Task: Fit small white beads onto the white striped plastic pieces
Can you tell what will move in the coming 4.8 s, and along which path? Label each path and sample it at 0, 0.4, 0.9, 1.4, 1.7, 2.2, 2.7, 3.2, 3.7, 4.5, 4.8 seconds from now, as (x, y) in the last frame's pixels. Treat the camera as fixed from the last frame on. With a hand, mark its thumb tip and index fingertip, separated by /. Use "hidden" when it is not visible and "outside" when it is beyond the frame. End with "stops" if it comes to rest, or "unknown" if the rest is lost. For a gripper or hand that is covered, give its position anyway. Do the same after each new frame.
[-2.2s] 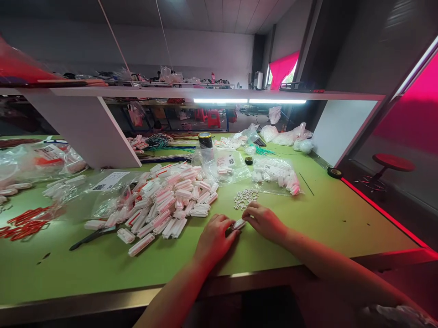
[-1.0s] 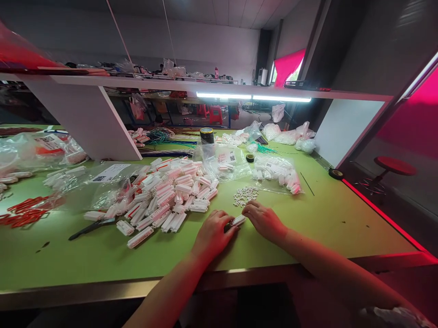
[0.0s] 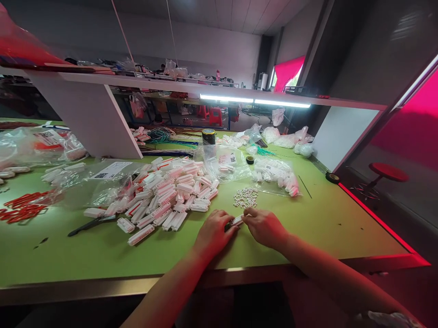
right hand: (247, 221)/(242, 224) (252, 210)/(250, 212) (248, 210)/(246, 213) (244, 214)/(244, 218) (245, 214)/(242, 219) (246, 222)/(242, 224) (253, 206)/(251, 209) (250, 206)/(250, 210) (251, 206)/(249, 208) (242, 217)/(239, 220) (241, 218)/(238, 220)

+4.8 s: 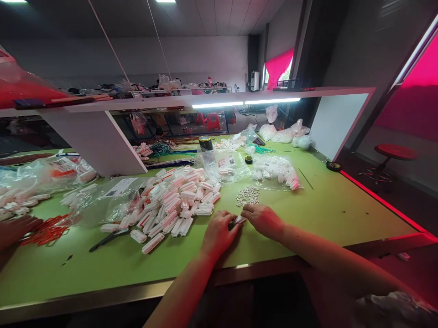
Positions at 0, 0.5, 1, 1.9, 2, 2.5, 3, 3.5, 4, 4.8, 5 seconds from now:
right hand: (245, 217)/(243, 219) (250, 209)/(245, 209) (255, 204)/(253, 206) (253, 207)/(253, 211) (248, 209)/(248, 213) (242, 214)/(242, 217) (248, 209)/(248, 211) (246, 214)/(241, 214) (248, 218)/(239, 217) (259, 200)/(258, 203) (260, 202)/(259, 206)

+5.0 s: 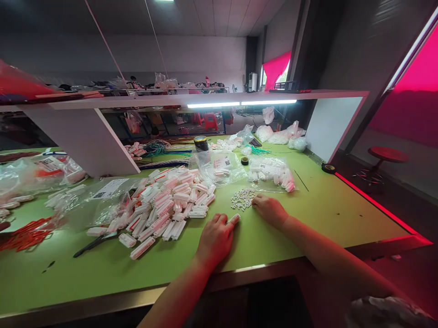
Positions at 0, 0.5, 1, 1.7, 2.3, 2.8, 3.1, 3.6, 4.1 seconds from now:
right hand: (255, 204)/(254, 207) (246, 207)/(246, 209) (241, 214)/(241, 219) (242, 219)/(243, 224) (255, 200)/(254, 203) (256, 202)/(254, 202) (256, 202)/(255, 204) (255, 203)/(254, 204) (240, 215)/(239, 219)

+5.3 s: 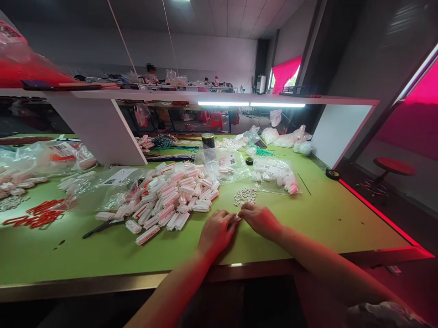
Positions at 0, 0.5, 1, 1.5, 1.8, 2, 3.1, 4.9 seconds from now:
white striped plastic piece: (237, 216) (237, 217) (237, 216) (233, 218) (230, 217) (232, 217) (202, 190) hidden
left hand: (236, 220)/(237, 218) (236, 220)/(236, 218) (235, 221)/(235, 216) (234, 221)/(232, 202) (235, 225)/(232, 200) (237, 226)/(233, 205) (210, 198)/(208, 189) (225, 208)/(225, 206)
right hand: (241, 215)/(240, 218) (243, 220)/(241, 221) (244, 216)/(237, 214) (242, 220)/(232, 213) (245, 229)/(228, 219) (249, 214)/(235, 207) (264, 190)/(259, 190) (263, 185)/(263, 188)

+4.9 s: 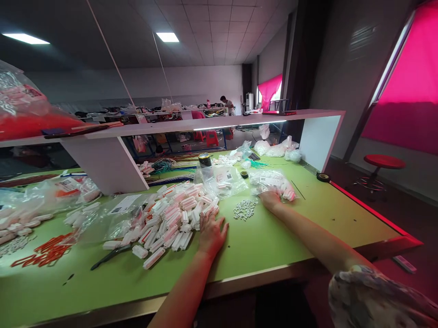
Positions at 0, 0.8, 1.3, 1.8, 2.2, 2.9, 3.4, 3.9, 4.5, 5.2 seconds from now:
white striped plastic piece: hidden (250, 222) (244, 224) (244, 224) (246, 225) (240, 227) (237, 223) (237, 221) (239, 227) (240, 233)
left hand: (225, 223)/(225, 220) (226, 224)/(228, 220) (228, 224)/(230, 220) (234, 225)/(235, 220) (248, 235)/(246, 227) (234, 231)/(238, 226) (231, 223)/(234, 222) (231, 216)/(235, 225) (236, 224)/(240, 224) (237, 223)/(236, 219)
right hand: (260, 195)/(260, 199) (257, 216)/(255, 218) (264, 203)/(255, 197) (257, 207)/(247, 205) (249, 206)/(246, 208) (243, 212)/(243, 213) (239, 226)/(239, 217) (242, 218)/(240, 222) (241, 235)/(233, 224) (239, 236)/(241, 234)

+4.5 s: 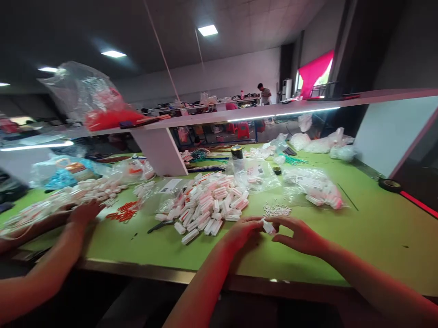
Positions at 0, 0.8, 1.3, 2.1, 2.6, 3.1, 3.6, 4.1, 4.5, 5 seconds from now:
left hand: (266, 223)/(270, 223) (266, 222)/(266, 217) (272, 241)/(273, 231) (273, 236)/(272, 232) (272, 236)/(272, 232) (272, 236)/(271, 230) (266, 240)/(270, 223) (269, 230)/(270, 228) (266, 226)/(269, 227) (272, 234)/(271, 231)
right hand: (271, 236)/(263, 222) (267, 235)/(270, 233) (278, 202)/(277, 204) (290, 219)/(286, 221) (288, 200)/(289, 201) unknown

